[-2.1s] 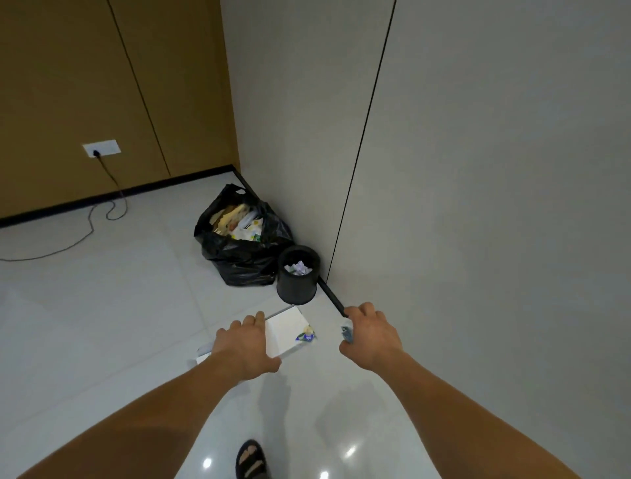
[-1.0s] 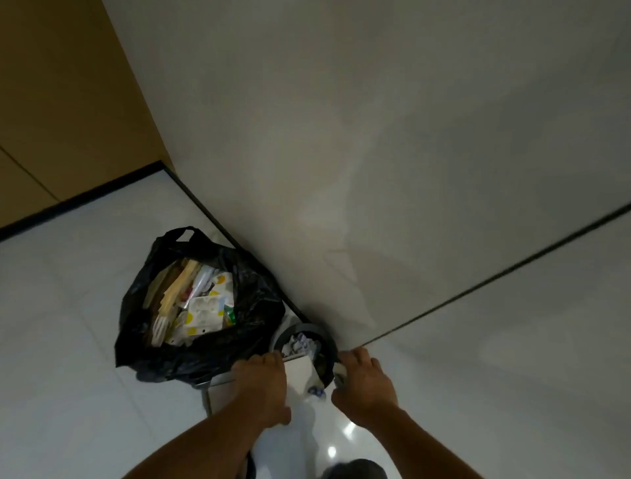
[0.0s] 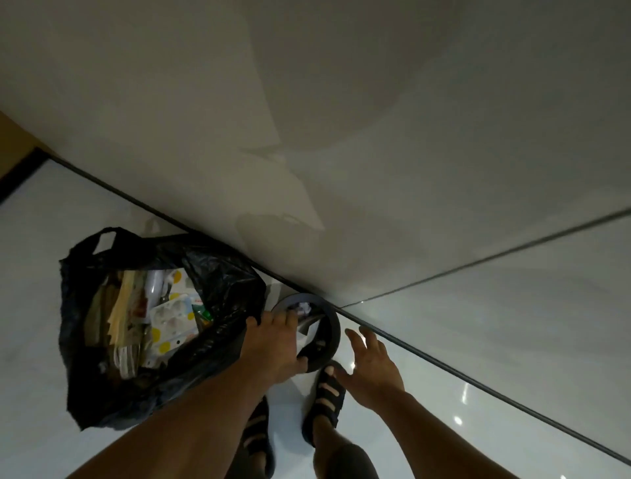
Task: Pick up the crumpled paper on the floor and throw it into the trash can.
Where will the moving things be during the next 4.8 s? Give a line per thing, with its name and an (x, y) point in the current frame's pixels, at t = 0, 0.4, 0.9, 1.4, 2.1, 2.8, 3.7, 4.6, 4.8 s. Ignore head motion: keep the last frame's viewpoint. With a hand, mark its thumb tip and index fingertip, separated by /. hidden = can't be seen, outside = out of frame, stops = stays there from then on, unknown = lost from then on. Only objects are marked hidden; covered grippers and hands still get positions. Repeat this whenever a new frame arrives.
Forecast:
left hand: (308, 356)/(292, 306) (372, 438)/(372, 343) outside unknown
right hand: (332, 363)/(348, 324) (404, 467)/(447, 400) outside unknown

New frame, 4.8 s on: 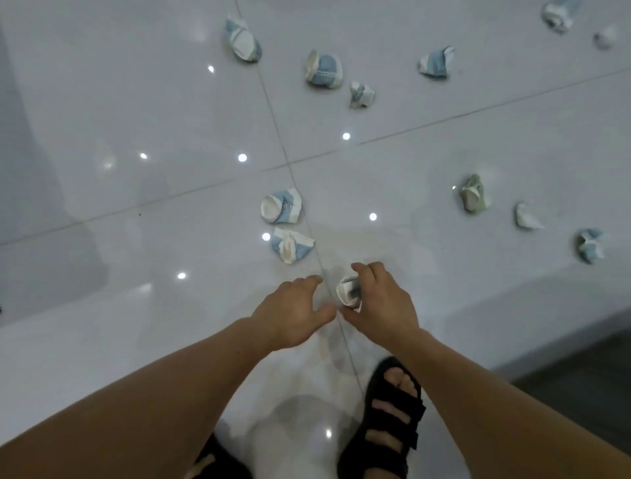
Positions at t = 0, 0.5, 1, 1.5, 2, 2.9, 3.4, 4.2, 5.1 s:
crumpled blue-white paper cup: (349, 291) (228, 283) (208, 277) hidden hidden hidden hidden hidden hidden
crumpled blue-white paper cup: (292, 246) (292, 246) (280, 253) hidden hidden hidden hidden hidden hidden
left hand: (338, 301)/(320, 272) (237, 285)/(231, 277) (214, 278)/(208, 265) unknown
right hand: (341, 307)/(353, 266) (284, 280)/(306, 230) (270, 266)/(295, 239) unknown

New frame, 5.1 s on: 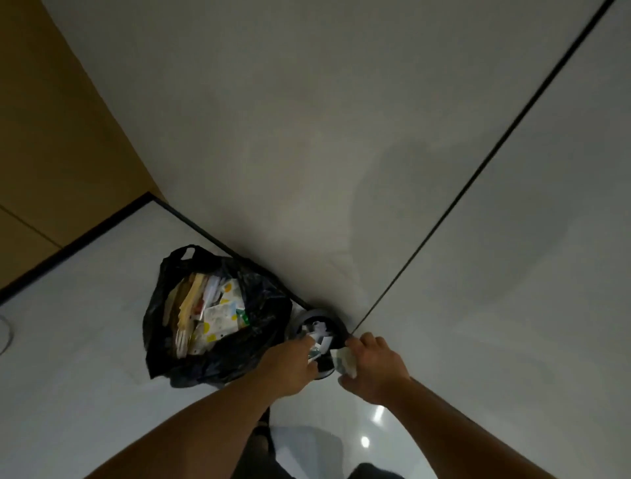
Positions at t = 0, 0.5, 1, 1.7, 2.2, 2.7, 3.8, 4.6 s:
crumpled blue-white paper cup: (314, 350) (320, 315) hidden hidden hidden hidden hidden hidden
crumpled blue-white paper cup: (345, 361) (327, 335) (327, 337) hidden hidden hidden hidden hidden
left hand: (317, 360)/(314, 340) (321, 320)/(322, 312) (319, 317)/(318, 305) (372, 360)/(385, 338) outside unknown
right hand: (338, 375)/(346, 339) (323, 339)/(334, 324) (321, 341)/(334, 327) (373, 399)/(416, 381) outside unknown

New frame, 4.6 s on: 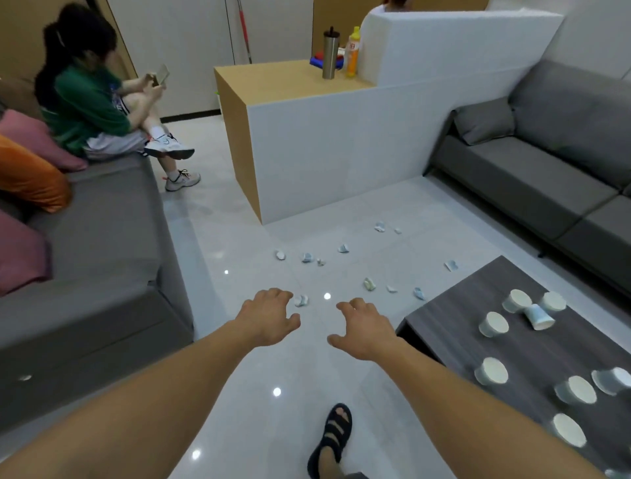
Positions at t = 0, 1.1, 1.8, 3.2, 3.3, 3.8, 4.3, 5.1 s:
crumpled blue-white paper cup: (302, 300) (302, 300) (298, 302) (271, 246) (263, 231) (235, 212) (236, 351) outside
crumpled blue-white paper cup: (280, 255) (280, 255) (280, 255) (285, 241) (283, 228) (252, 202) (222, 305) outside
left hand: (298, 315)/(290, 292) (292, 237)/(286, 236) (292, 289)/(287, 287) (273, 245)/(266, 244) (268, 231)/(259, 231) (244, 211)/(226, 215) (253, 339)/(223, 364) unknown
right hand: (328, 336)/(340, 303) (313, 244)/(315, 236) (302, 302)/(300, 297) (284, 239)/(280, 239) (282, 226)/(278, 226) (252, 201)/(243, 202) (230, 307)/(212, 315) outside

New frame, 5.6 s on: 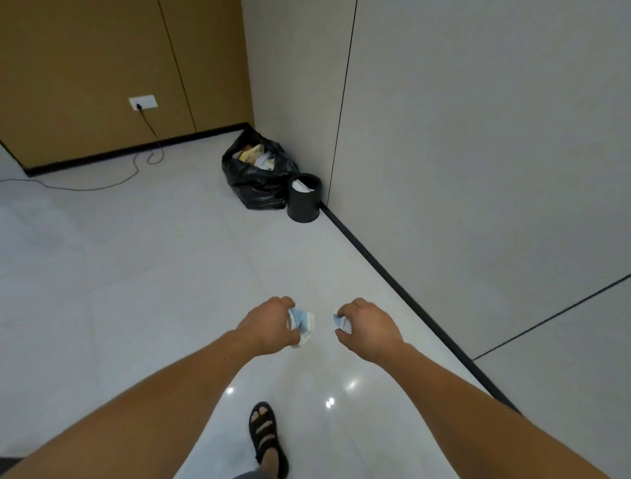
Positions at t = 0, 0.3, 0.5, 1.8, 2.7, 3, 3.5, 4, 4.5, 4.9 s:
crumpled blue-white paper cup: (301, 323) (286, 241) (294, 207) (292, 121) hidden hidden hidden hidden hidden hidden
crumpled blue-white paper cup: (342, 323) (320, 234) (321, 198) (303, 116) hidden hidden hidden hidden hidden hidden
left hand: (302, 335)/(293, 303) (285, 246)/(282, 230) (293, 210)/(290, 197) (290, 121)/(290, 120) (294, 156)/(297, 154) (292, 124)/(298, 123) (320, 116)/(338, 113) (333, 176)/(359, 182) (378, 276)/(411, 298) (393, 436)/outside
right hand: (336, 328)/(336, 310) (315, 241)/(318, 232) (316, 206)/(318, 200) (300, 121)/(303, 123) (299, 162)/(309, 162) (298, 128)/(311, 129) (319, 128)/(338, 134) (324, 189)/(341, 208) (349, 290)/(356, 333) (357, 454)/outside

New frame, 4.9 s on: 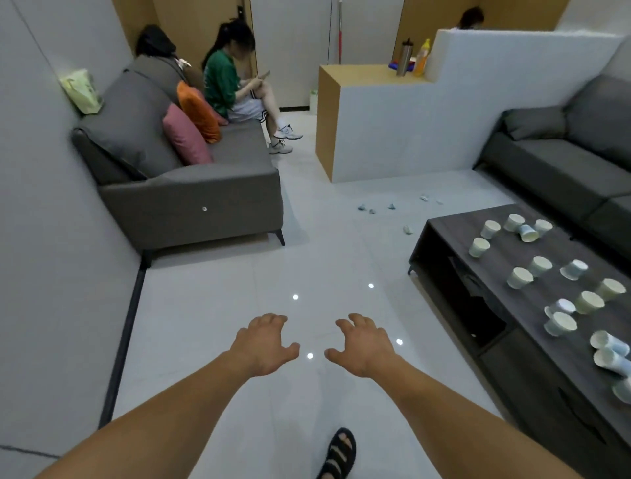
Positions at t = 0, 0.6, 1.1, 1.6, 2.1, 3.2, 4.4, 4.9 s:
crushed blue-white paper cup: (361, 207) (361, 207) (361, 207) (361, 207) (361, 207) (361, 207) (360, 208) (362, 173)
small crumpled paper cup: (372, 211) (372, 211) (372, 211) (372, 211) (372, 211) (372, 211) (345, 209) (347, 178)
left hand: (299, 343)/(283, 314) (350, 218)/(339, 207) (368, 161)/(363, 156) (385, 135)/(378, 134) (384, 124)/(380, 125) (369, 195)/(367, 195) (348, 199)/(348, 200) (350, 167)/(350, 169)
right hand: (327, 349)/(339, 318) (368, 228)/(377, 217) (383, 175)/(393, 170) (399, 144)/(405, 142) (397, 132)/(403, 132) (371, 206)/(375, 205) (361, 210)/(359, 205) (362, 175)/(360, 171)

